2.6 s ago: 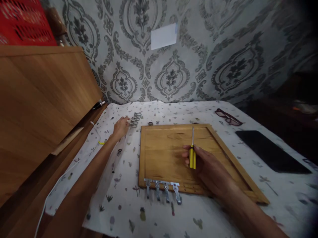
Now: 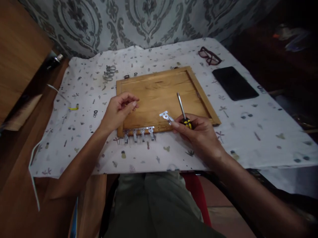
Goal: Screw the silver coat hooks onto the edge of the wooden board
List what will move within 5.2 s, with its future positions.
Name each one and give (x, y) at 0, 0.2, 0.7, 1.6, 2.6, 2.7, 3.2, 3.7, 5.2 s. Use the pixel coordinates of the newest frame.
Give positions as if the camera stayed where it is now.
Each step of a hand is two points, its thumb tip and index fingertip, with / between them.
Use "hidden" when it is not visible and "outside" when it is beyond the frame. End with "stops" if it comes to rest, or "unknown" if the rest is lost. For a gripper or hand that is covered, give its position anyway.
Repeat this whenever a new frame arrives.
yellow-handled screwdriver: (184, 115) (182, 125) (171, 129) (169, 130) (168, 130) (169, 129) (170, 130) (172, 121) (174, 128)
silver coat hook: (167, 118) (166, 128) (160, 131) stops
left hand: (138, 102)/(138, 102) (136, 106)/(137, 105) (136, 110)/(138, 109) (161, 149)/(155, 125) (164, 142)/(157, 132) (164, 141)/(158, 130) stops
right hand: (169, 122)/(174, 127) (168, 131)/(173, 137) (160, 134)/(164, 140) (159, 135)/(163, 142) (160, 134)/(161, 141) (161, 134)/(161, 141) (161, 134)/(160, 139) (167, 123)/(166, 126) (168, 129)/(164, 125)

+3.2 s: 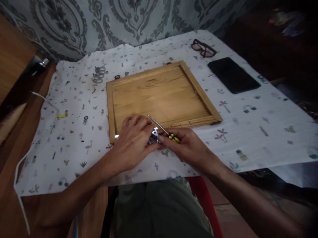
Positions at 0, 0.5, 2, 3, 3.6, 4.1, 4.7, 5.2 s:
yellow-handled screwdriver: (166, 132) (168, 122) (170, 130) (169, 130) stops
left hand: (160, 142)/(154, 133) (160, 143)/(156, 133) (160, 143)/(156, 132) (159, 147)/(149, 131) (163, 148)/(151, 131) (162, 148)/(149, 131) (161, 144)/(149, 132) (160, 143)/(150, 132)
right hand: (156, 138)/(156, 143) (162, 125)/(162, 128) (164, 132)/(159, 127) (164, 131)/(160, 121) stops

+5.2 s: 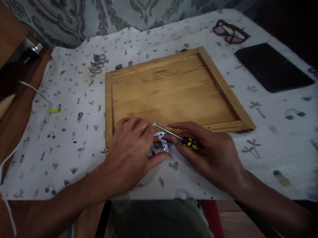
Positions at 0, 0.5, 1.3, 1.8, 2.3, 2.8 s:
yellow-handled screwdriver: (179, 137) (179, 138) (196, 123) (193, 123) (190, 120) (196, 111)
right hand: (174, 138)/(169, 126) (174, 140)/(170, 127) (190, 128)/(184, 117) (190, 127)/(184, 115) (186, 129)/(185, 110) (196, 139)/(196, 105)

